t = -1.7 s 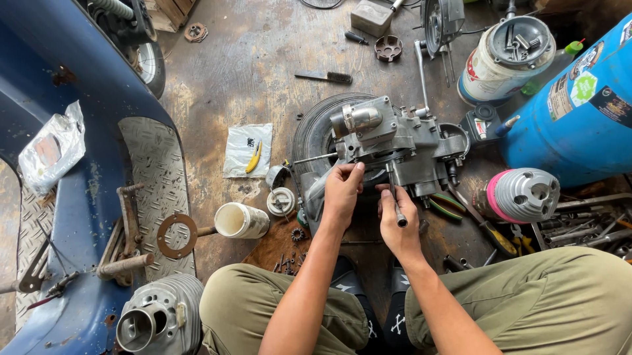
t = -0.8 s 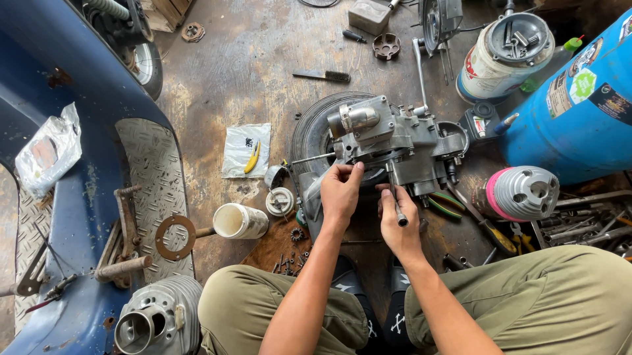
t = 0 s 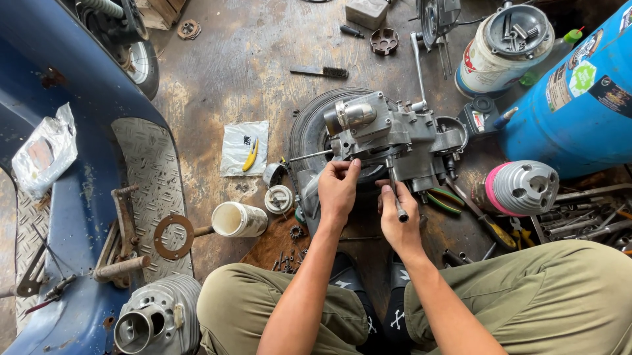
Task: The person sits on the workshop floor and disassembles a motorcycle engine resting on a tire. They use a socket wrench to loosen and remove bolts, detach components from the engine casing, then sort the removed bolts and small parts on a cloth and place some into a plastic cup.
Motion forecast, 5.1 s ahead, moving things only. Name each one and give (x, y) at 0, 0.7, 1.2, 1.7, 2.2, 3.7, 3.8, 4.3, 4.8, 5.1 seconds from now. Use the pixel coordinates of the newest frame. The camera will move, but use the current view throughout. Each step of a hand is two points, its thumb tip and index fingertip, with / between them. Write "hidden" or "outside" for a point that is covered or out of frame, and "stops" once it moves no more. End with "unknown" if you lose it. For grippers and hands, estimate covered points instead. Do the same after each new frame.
Y-shaped metal socket wrench: (396, 192) (396, 193) (395, 193) (375, 198) stops
left hand: (356, 163)/(354, 167) (356, 162)/(357, 167) (353, 162)/(358, 166) (337, 162)/(346, 168) (359, 173)/(355, 170) (365, 169)/(359, 171) stops
right hand: (386, 189)/(376, 187) (387, 188)/(377, 186) (385, 188)/(376, 186) (368, 190)/(358, 184) (368, 185)/(360, 183) (365, 185)/(357, 184) (366, 186)/(357, 184) (370, 183)/(360, 185) (384, 200)/(377, 210) (371, 198)/(372, 197)

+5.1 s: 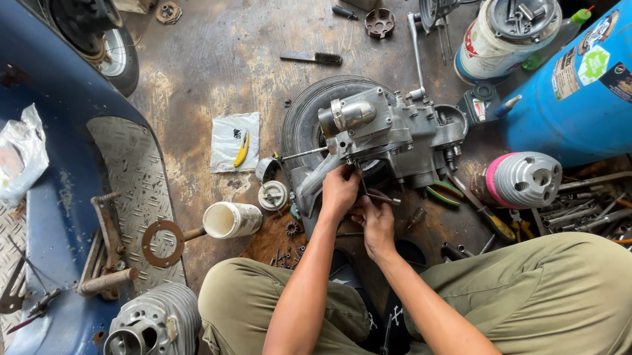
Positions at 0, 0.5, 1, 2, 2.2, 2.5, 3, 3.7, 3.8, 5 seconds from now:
Y-shaped metal socket wrench: (367, 195) (361, 198) (363, 195) (365, 193) (367, 195) (374, 200) (388, 199) (423, 186) (430, 184) (446, 188)
left hand: (359, 171)/(357, 173) (355, 169)/(357, 172) (350, 161)/(352, 163) (350, 160)/(349, 162) (349, 158)/(350, 162) (355, 159)/(357, 162) (356, 160)/(359, 162) (355, 162)/(362, 170) (374, 163)/(380, 168) (405, 146)/(413, 148)
right hand: (365, 198)/(366, 197) (361, 204)/(354, 195) (360, 202)/(355, 193) (364, 194)/(360, 187) (370, 195)/(365, 190) (379, 201)/(375, 199) (391, 200)/(387, 195) (424, 187)/(423, 179) (428, 186)/(427, 179) (447, 187)/(447, 177)

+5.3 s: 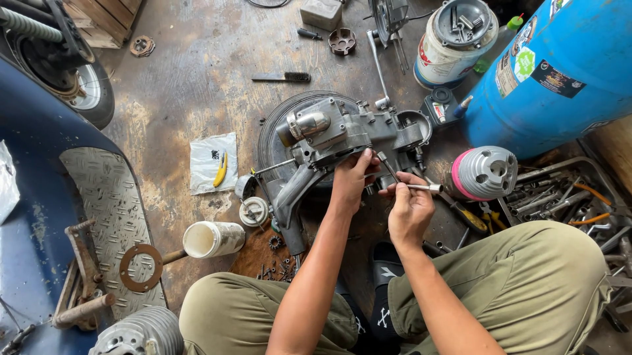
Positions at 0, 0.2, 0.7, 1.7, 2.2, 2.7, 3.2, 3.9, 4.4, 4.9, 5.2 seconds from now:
Y-shaped metal socket wrench: (400, 184) (400, 184) (402, 184) (400, 161) (400, 161) (395, 166) (392, 165) (381, 185) (380, 185) (387, 187) (386, 188)
left hand: (369, 151)/(375, 155) (371, 151)/(376, 155) (368, 147)/(374, 149) (369, 163)/(369, 152) (368, 158)/(367, 152) (358, 159)/(359, 159) (360, 158)/(360, 157) (366, 163)/(370, 154) stops
right hand: (399, 185)/(397, 176) (399, 185)/(396, 176) (401, 183)/(398, 174) (379, 162)/(376, 149) (375, 158)/(377, 150) (370, 152)/(375, 153) (372, 150)/(372, 152) (376, 183)/(376, 155) (379, 179)/(376, 155) (384, 179)/(381, 160) (390, 179)/(383, 166)

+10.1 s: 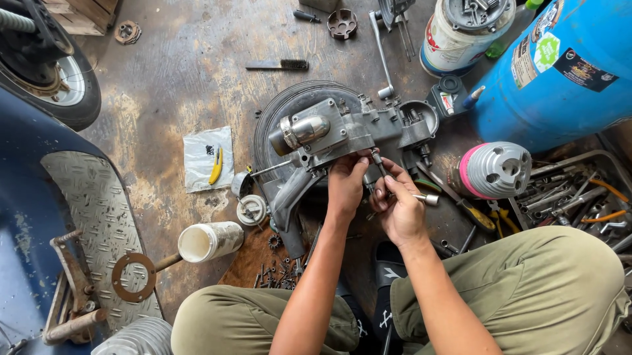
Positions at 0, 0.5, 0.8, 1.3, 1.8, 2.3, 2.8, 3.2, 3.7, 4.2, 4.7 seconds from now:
Y-shaped metal socket wrench: (392, 190) (382, 192) (384, 191) (385, 190) (391, 192) (398, 196) (405, 195) (409, 193) (419, 197) (425, 197) (425, 198)
left hand: (366, 161)/(371, 152) (367, 164)/(372, 152) (369, 163)/(373, 155) (368, 163)/(372, 155) (371, 155)/(375, 155) (375, 151)/(370, 153) (371, 151)/(367, 153) (368, 149)/(364, 152) (366, 142)/(367, 143) (354, 171)/(357, 171) (329, 165)/(333, 169)
right hand: (390, 178)/(384, 159) (378, 179)/(377, 155) (379, 182)/(382, 159) (381, 176)/(380, 153) (386, 183)/(384, 164) (396, 181)/(397, 165) (400, 178)/(403, 162) (405, 177)/(408, 160) (421, 180)/(423, 171) stops

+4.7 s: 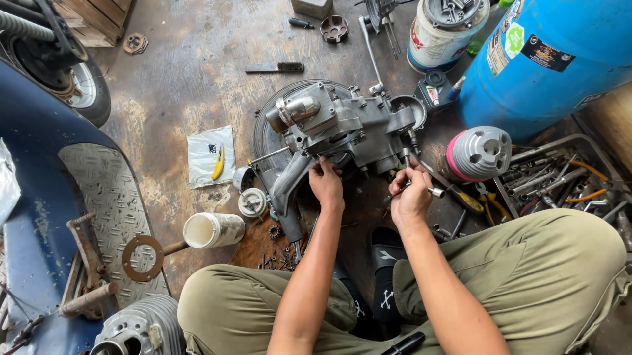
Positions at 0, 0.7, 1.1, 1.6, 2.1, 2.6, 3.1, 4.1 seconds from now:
Y-shaped metal socket wrench: (411, 183) (426, 183) (439, 182) (434, 175) (425, 211) (419, 207) stops
left hand: (322, 159)/(327, 163) (322, 158)/(326, 161) (319, 158)/(327, 160) (327, 160)/(334, 163) (342, 163)/(346, 165) (347, 167)/(349, 168) (334, 169)/(334, 169) (282, 170)/(284, 168)
right hand: (410, 167)/(412, 160) (427, 165)/(430, 158) (441, 165)/(444, 161) (425, 171)/(433, 167) (414, 208)/(422, 208) (409, 205)/(417, 204) (430, 163)/(429, 161) (346, 167)/(358, 144)

